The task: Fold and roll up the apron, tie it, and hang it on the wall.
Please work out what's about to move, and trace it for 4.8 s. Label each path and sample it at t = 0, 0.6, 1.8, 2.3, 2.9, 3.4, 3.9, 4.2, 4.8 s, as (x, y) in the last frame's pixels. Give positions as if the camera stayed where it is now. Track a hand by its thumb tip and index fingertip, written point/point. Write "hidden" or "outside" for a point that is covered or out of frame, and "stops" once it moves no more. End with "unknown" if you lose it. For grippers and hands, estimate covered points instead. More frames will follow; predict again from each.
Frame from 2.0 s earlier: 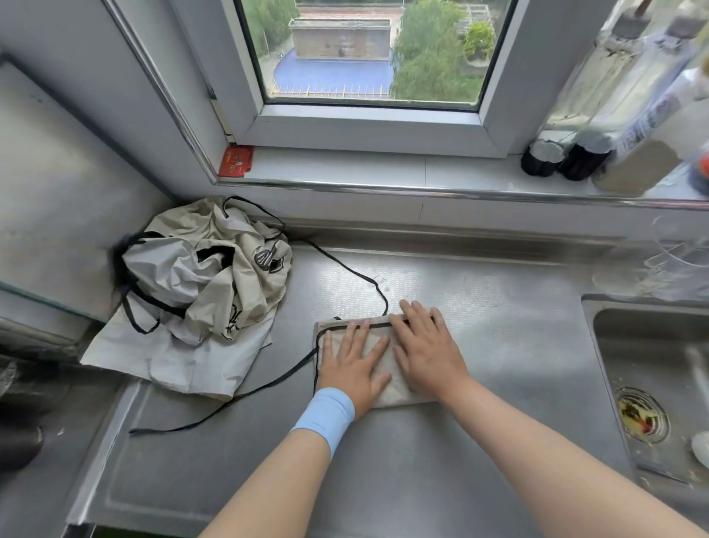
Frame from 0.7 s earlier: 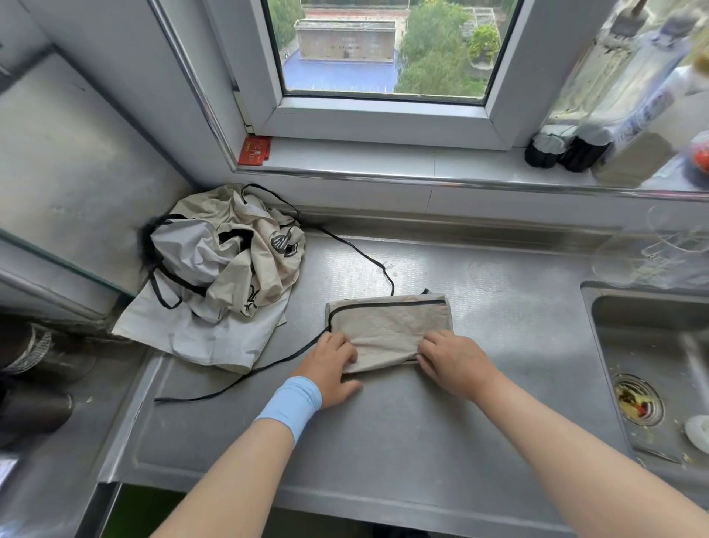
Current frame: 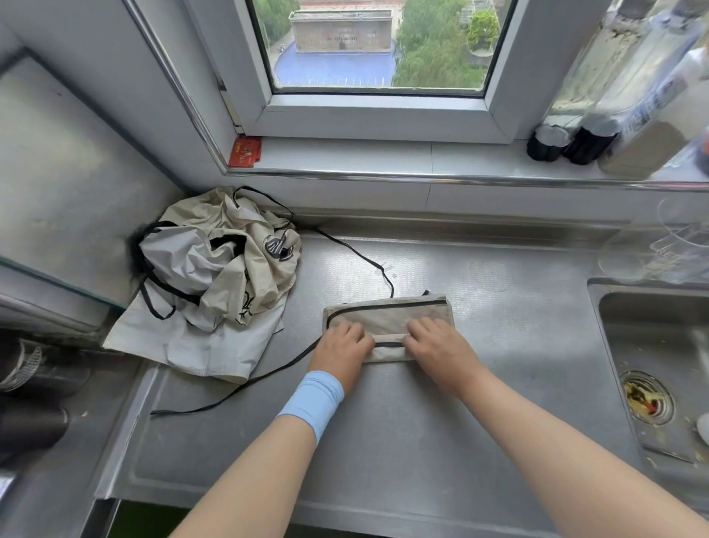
beige apron with yellow print: (387, 329) (385, 327) (381, 312) (383, 307) (374, 331) (356, 329) (353, 336) (347, 328) (329, 322)
left hand: (350, 352)/(360, 355) (357, 339)/(355, 337) (344, 303)/(343, 300) (369, 325)/(370, 304) (372, 350)/(380, 343) (360, 355)/(371, 341) (365, 368)/(356, 304) (368, 355)/(342, 298) (345, 317)/(353, 323)
right hand: (425, 342)/(419, 347) (418, 326)/(419, 327) (424, 299)/(409, 294) (414, 317)/(407, 312) (410, 307)/(390, 286) (384, 317)/(367, 287) (374, 302)/(350, 295) (351, 305)/(339, 295) (370, 311)/(339, 306)

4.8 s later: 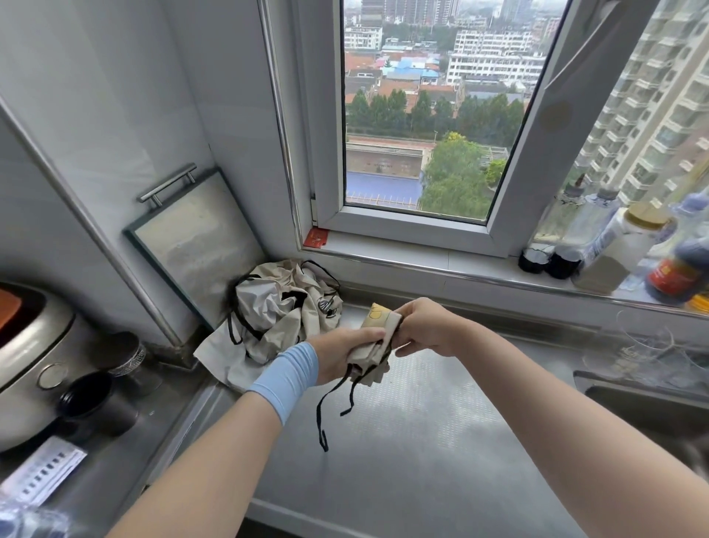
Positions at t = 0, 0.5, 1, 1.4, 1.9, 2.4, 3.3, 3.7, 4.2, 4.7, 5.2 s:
beige apron with yellow print: (374, 344) (367, 324) (354, 308) (358, 307) (370, 345) (356, 314) (386, 362) (367, 352) (390, 365) (373, 403) (389, 432)
left hand: (389, 334)/(389, 348) (374, 312)/(385, 324) (362, 295)/(364, 309) (369, 311)/(353, 299) (377, 324)/(371, 342) (341, 293)/(366, 314) (380, 336)/(378, 363) (357, 333)/(361, 342) (381, 354)/(392, 347) (370, 393)/(379, 395) (385, 405)/(385, 412)
right hand: (401, 342)/(380, 337) (384, 314)/(383, 317) (408, 305)/(408, 306) (372, 301)/(376, 319) (355, 311)/(356, 313) (361, 347)/(332, 352) (401, 319)/(390, 328) (384, 342)/(382, 349) (401, 342)/(382, 369) (377, 392)/(379, 379) (383, 408)/(401, 405)

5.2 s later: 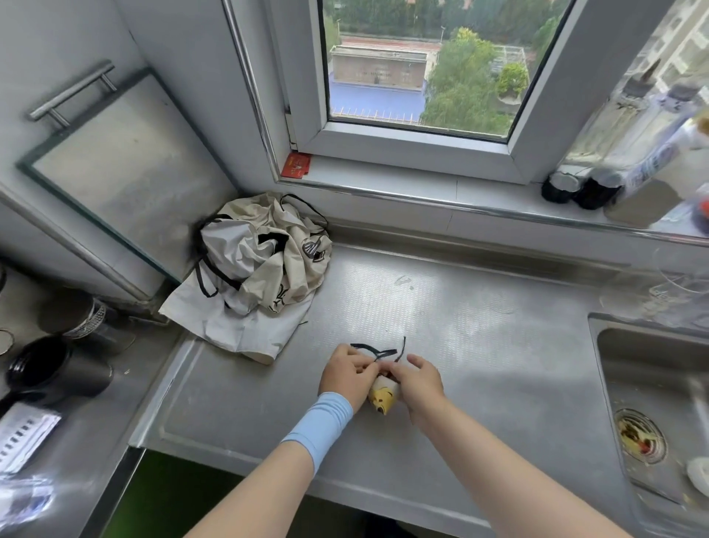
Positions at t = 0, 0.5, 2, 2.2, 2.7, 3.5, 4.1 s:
beige apron with yellow print: (383, 388) (378, 407) (372, 413) (371, 411) (369, 394) (374, 362) (374, 363)
left hand: (379, 361)/(379, 367) (376, 370)/(373, 378) (380, 397)/(380, 369) (365, 385)/(371, 377) (365, 394)/(366, 390) (347, 359)/(334, 373) (363, 382)/(359, 388)
right hand: (376, 365)/(396, 358) (385, 382)/(385, 381) (377, 383)/(379, 396) (374, 380)/(373, 392) (363, 385)/(381, 393) (396, 359)/(396, 368) (383, 342)/(384, 337)

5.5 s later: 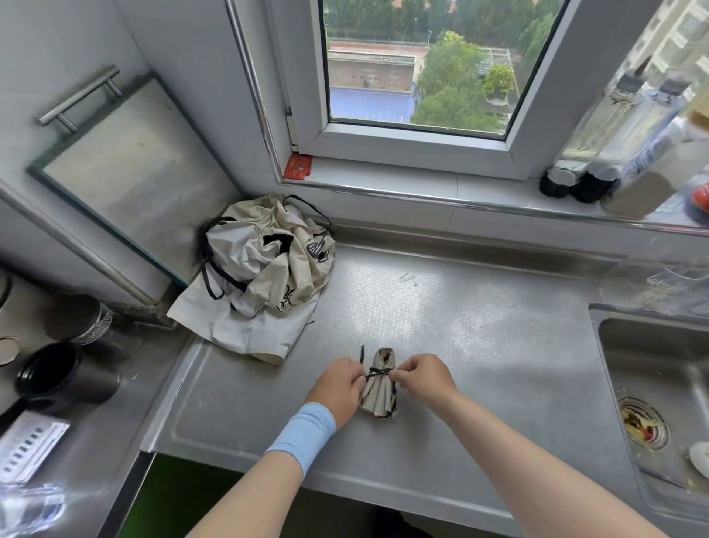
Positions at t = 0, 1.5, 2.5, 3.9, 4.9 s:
beige apron with yellow print: (380, 384) (384, 398) (388, 402) (389, 396) (387, 394)
left hand: (361, 378)/(360, 384) (391, 374)/(395, 375) (382, 374)/(390, 375) (358, 376)/(366, 378) (357, 373)/(358, 374)
right hand: (391, 375)/(396, 381) (394, 363)/(398, 371) (393, 385)/(398, 389) (397, 370)/(403, 384) (416, 381)/(413, 391)

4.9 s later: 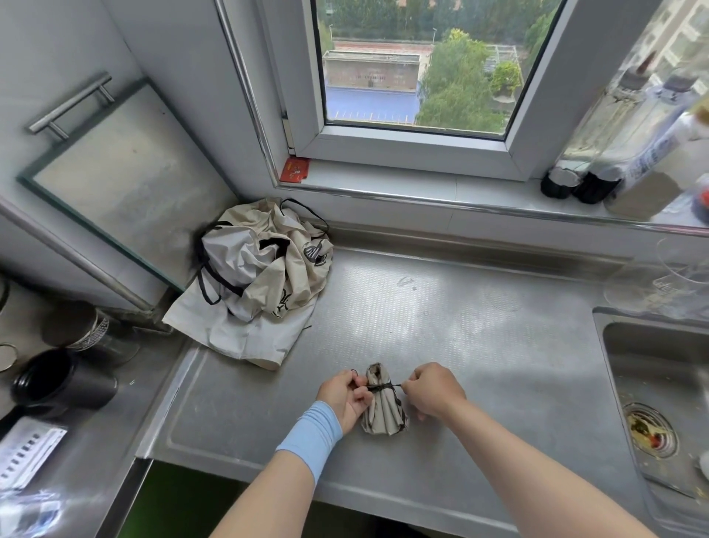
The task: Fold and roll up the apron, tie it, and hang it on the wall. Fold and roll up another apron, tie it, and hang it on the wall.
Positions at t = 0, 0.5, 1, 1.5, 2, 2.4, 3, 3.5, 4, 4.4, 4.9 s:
beige apron with yellow print: (382, 400) (384, 407) (352, 371) (292, 184) outside outside outside outside outside outside outside
left hand: (353, 379)/(353, 380) (387, 411)/(380, 405) (348, 408)/(361, 358) (265, 210)/(270, 169) outside outside unknown
right hand: (412, 388)/(409, 398) (377, 372)/(377, 356) (369, 351)/(370, 333) (301, 138)/(287, 140) outside outside unknown

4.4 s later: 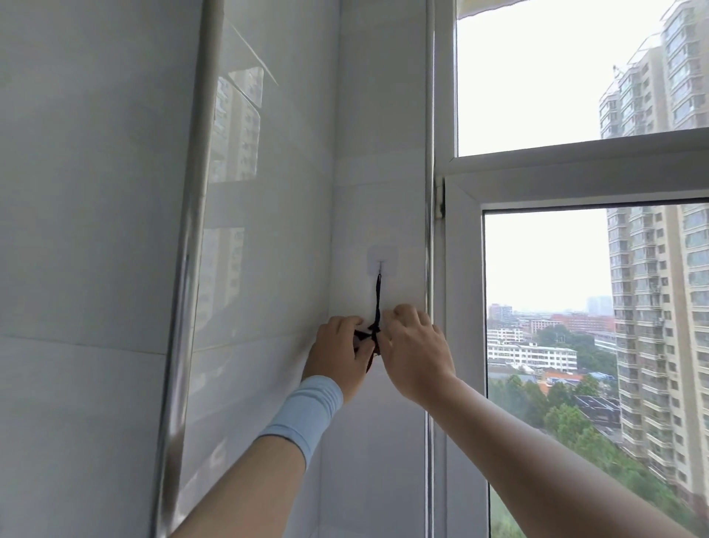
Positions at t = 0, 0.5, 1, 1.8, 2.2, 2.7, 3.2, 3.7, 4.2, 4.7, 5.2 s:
left hand: (368, 337)/(362, 320) (362, 361)/(361, 354) outside outside outside outside outside outside unknown
right hand: (383, 336)/(386, 324) (389, 379)/(384, 358) outside outside outside outside outside outside unknown

